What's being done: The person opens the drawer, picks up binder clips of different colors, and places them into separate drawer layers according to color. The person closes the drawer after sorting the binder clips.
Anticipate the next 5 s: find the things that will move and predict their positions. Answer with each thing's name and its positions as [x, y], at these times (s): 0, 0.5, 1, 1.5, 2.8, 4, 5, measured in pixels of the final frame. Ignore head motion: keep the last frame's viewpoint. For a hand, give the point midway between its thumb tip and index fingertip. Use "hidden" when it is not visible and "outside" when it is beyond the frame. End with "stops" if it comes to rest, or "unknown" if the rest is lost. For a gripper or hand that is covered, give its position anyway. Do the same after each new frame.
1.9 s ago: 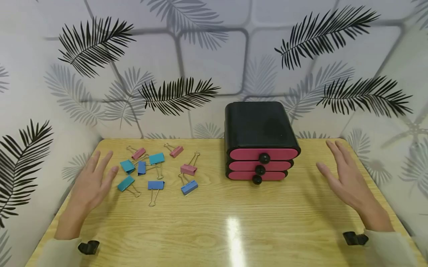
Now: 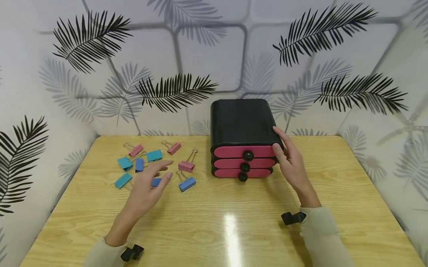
left hand: [177, 166] [197, 157] [210, 148] [221, 151] [237, 158] [238, 154] [241, 160]

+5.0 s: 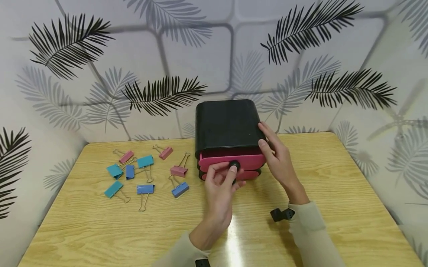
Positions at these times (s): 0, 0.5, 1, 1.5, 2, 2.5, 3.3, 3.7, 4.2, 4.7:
pink drawer with black knob: [233, 158] [233, 162] [234, 165] [234, 167] stops
left hand: [232, 162] [232, 170] [233, 178] [234, 184] [235, 189] [234, 191] [200, 184] [189, 180] [181, 176] [181, 174]

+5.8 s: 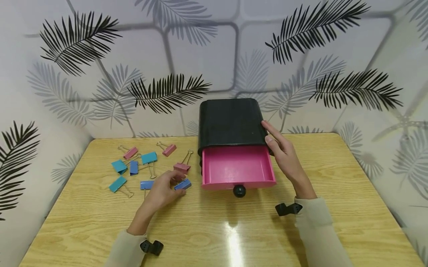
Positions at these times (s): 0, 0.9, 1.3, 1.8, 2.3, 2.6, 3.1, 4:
blue binder clip: [183, 185] [178, 181] [173, 170] [171, 152] [170, 148] [171, 149] [180, 151] [188, 152]
left hand: [189, 180] [186, 177] [179, 168] [177, 149] [175, 147] [175, 147] [181, 149] [189, 151]

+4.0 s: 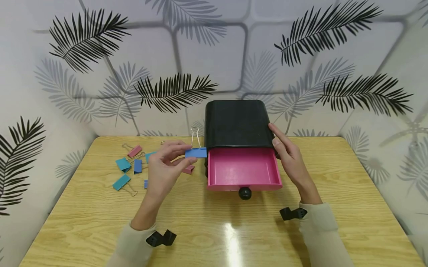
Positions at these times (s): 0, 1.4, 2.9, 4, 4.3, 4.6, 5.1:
blue binder clip: [196, 153] [215, 165] [222, 170] [225, 174] [233, 174] [241, 173] [253, 174]
left hand: [195, 151] [213, 162] [220, 166] [226, 170] [232, 169] [239, 169] [249, 169]

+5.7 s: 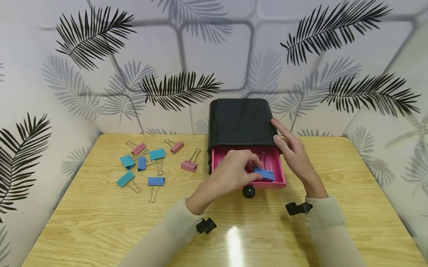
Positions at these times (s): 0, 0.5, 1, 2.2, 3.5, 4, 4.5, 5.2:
left hand: [259, 171] [263, 174] [262, 173] [233, 169] [173, 173] [165, 174] [163, 176] [162, 180]

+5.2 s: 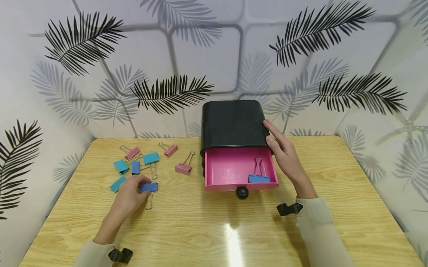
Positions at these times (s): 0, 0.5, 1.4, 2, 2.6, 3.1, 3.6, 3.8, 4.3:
blue binder clip: [149, 188] [149, 188] [155, 182] [152, 177] [145, 175] [143, 171] [148, 170] [153, 170] [155, 165]
left hand: [157, 183] [157, 183] [162, 176] [157, 169] [151, 165] [155, 166] [158, 167] [162, 167] [163, 161]

